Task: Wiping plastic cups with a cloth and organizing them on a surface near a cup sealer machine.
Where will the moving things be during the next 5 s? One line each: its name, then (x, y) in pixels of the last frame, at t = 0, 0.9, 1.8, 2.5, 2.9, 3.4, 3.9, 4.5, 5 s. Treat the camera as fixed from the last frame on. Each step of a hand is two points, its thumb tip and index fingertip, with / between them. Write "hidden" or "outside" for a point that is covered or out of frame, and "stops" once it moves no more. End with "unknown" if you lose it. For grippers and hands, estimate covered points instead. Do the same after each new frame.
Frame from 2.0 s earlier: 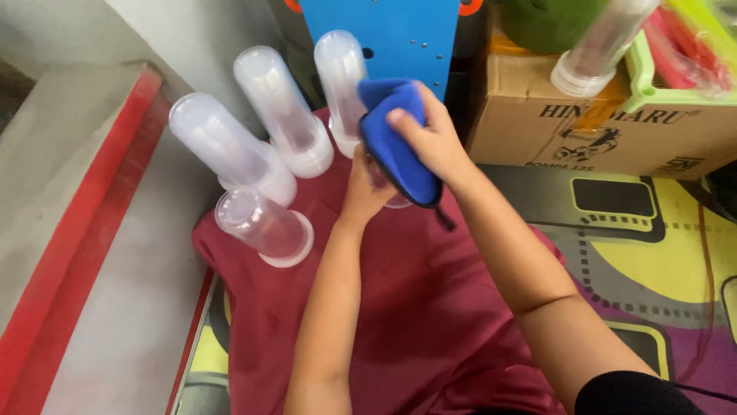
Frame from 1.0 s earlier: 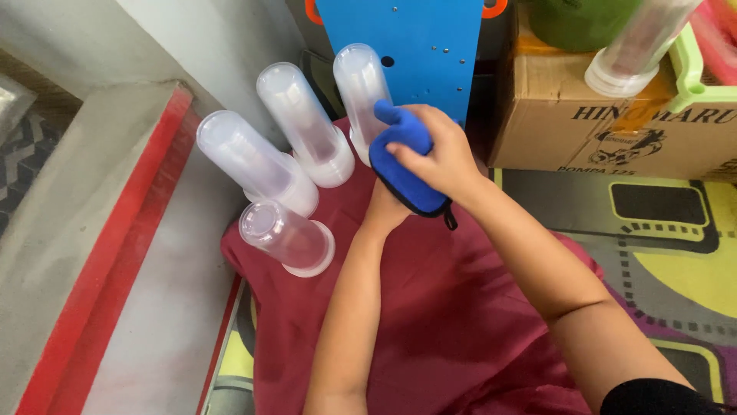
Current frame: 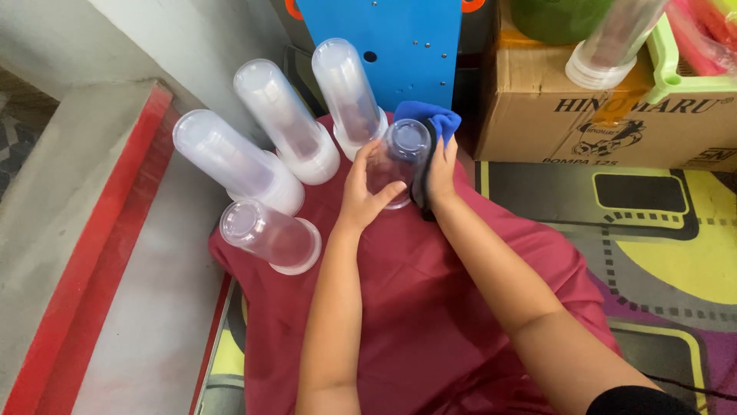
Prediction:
blue cloth with black trim: (433, 133) (379, 156) (393, 145) (442, 127) (425, 152) (424, 153) (423, 151) (382, 154) (382, 155)
clear plastic cup: (400, 159) hidden (395, 185) (401, 177) (186, 207) (260, 217) (256, 226) stops
stack of clear plastic cups: (617, 37) (617, 37) (617, 37) (617, 37) (617, 37) (617, 37) (617, 37) (617, 37) (597, 36)
left hand: (409, 186)/(379, 140) (416, 187)/(383, 141) (414, 189)/(382, 143) (418, 193)/(376, 149) (271, 197)/(166, 215) (306, 216)/(236, 223) (421, 199)/(379, 171) (392, 163)/(386, 156) (391, 164)/(377, 149)
right hand: (433, 128)/(423, 119) (359, 153)/(369, 118) (366, 131)/(370, 106) (443, 128)/(447, 121) (429, 124)/(439, 112) (426, 124)/(436, 115) (433, 127)/(440, 115) (513, 70)/(547, 49) (586, 26)/(661, 4)

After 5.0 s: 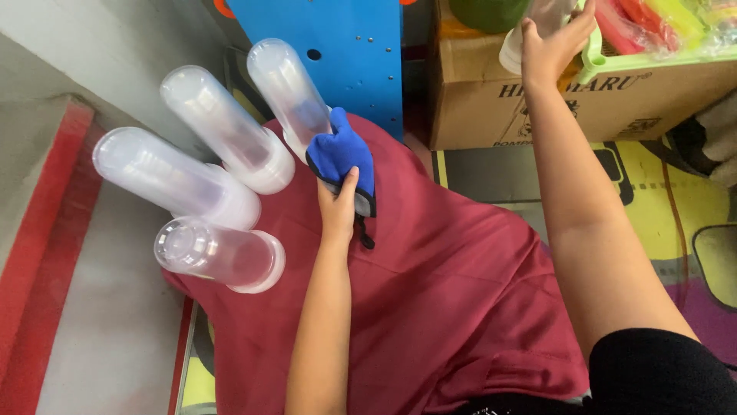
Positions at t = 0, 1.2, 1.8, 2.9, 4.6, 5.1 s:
blue cloth with black trim: (343, 159) (333, 187) (347, 204) (388, 139) hidden hidden
stack of clear plastic cups: (539, 25) (341, 131) (341, 131) (343, 145) (349, 170) (333, 156)
left hand: (353, 168)/(337, 153) (308, 179)/(308, 160) (343, 186)/(324, 169) (379, 185)/(317, 147) (389, 198)/(331, 152) (383, 188)/(329, 151)
right hand: (527, 15)/outside (375, 162)/(380, 135) (358, 206)/(351, 174) (324, 136)/(330, 65) unknown

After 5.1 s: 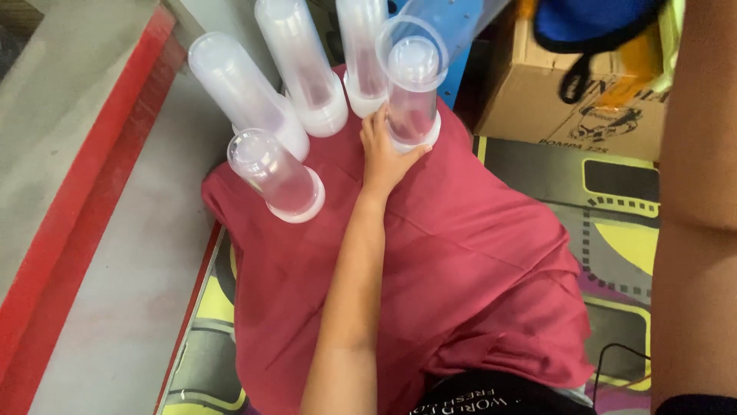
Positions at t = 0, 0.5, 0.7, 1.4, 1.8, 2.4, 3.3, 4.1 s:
blue cloth with black trim: hidden (494, 69) (471, 120) (390, 131) (400, 147) (399, 153) (390, 137) (389, 160)
stack of clear plastic cups: (413, 97) (413, 72) stops
clear plastic cup: hidden (420, 116) (414, 149) (393, 169) (378, 146) (370, 135) (359, 131) (355, 125)
left hand: (432, 152)/(388, 105) (398, 133)/(378, 114) (350, 129)/(365, 111) (383, 155)/(383, 116) (363, 153)/(367, 110) (358, 144)/(358, 111) (375, 146)/(335, 119) (354, 132)/(333, 109)

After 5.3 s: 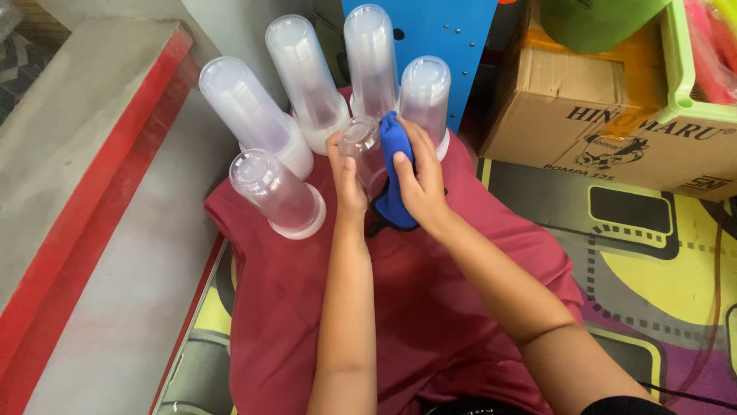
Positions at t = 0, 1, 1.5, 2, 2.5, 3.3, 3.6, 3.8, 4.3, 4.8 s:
blue cloth with black trim: (394, 173) (390, 174) (392, 176) (386, 175) (385, 185) stops
clear plastic cup: (365, 152) (358, 154) (366, 148) (356, 150) (355, 154) (348, 149) (350, 149) (346, 146) (353, 155) (355, 155)
left hand: (350, 158)/(350, 129) (369, 157)/(339, 132) (360, 152)/(339, 129) (369, 163)/(342, 135) (351, 160)/(337, 143) (352, 159)/(328, 135) (348, 159)/(335, 142) (333, 158)/(327, 136) (356, 165)/(330, 132) (331, 159)/(353, 143)
right hand: (398, 153)/(396, 121) (384, 180)/(398, 144) (395, 170)/(407, 134) (379, 184)/(393, 139) (386, 172)/(390, 136) (386, 172)/(390, 135) (387, 170)/(389, 136) (385, 177)/(389, 138) (390, 168)/(388, 137) (389, 169)/(388, 136)

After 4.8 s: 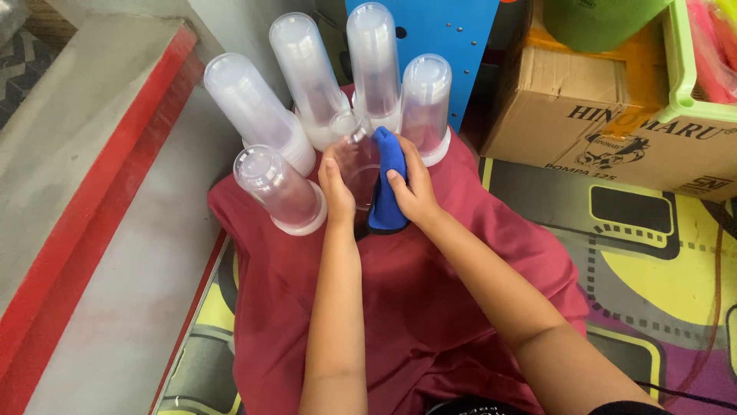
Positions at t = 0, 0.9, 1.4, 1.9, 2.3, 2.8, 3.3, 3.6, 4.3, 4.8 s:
clear plastic cup: (356, 153) (350, 151) (354, 148) (349, 141) (340, 139) (344, 147) (350, 145) (361, 154) (353, 145) (361, 161)
left hand: (331, 157)/(353, 142) (322, 153)/(346, 142) (356, 158)/(335, 136) (354, 156)/(321, 136) (362, 154)/(327, 135) (358, 159)/(323, 144) (377, 162)/(331, 136) (393, 173)/(350, 140) (364, 160)/(327, 136) (383, 181)/(344, 139)
right hand: (390, 167)/(389, 135) (383, 171)/(386, 133) (387, 172)/(394, 137) (384, 172)/(394, 136) (373, 184)/(380, 136) (383, 173)/(387, 131) (384, 171)/(390, 129) (396, 167)/(398, 129) (389, 171)/(394, 130) (397, 162)/(396, 129)

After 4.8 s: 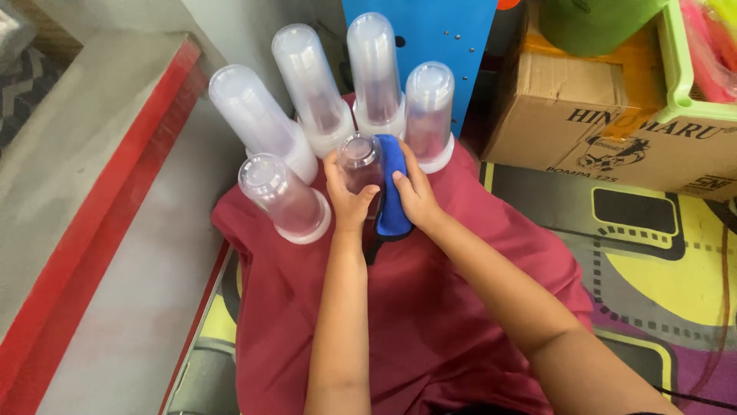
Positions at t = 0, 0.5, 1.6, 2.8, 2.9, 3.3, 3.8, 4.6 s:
blue cloth with black trim: (391, 187) (390, 188) (388, 185) (388, 186) (386, 184) (389, 184) (380, 146) (370, 159)
clear plastic cup: (362, 168) (357, 159) (358, 158) (356, 154) (352, 154) (359, 156) (367, 189) (367, 186)
left hand: (384, 188)/(344, 147) (373, 169)/(330, 150) (384, 177)/(337, 142) (376, 168)/(339, 146) (367, 168)/(326, 144) (390, 171)/(341, 144) (388, 174)/(343, 147) (390, 177)/(348, 147)
right hand: (396, 168)/(395, 136) (392, 169)/(390, 137) (393, 170)/(392, 134) (389, 174)/(391, 136) (386, 178)/(390, 137) (398, 174)/(396, 140) (344, 169)/(326, 142) (359, 177)/(348, 143)

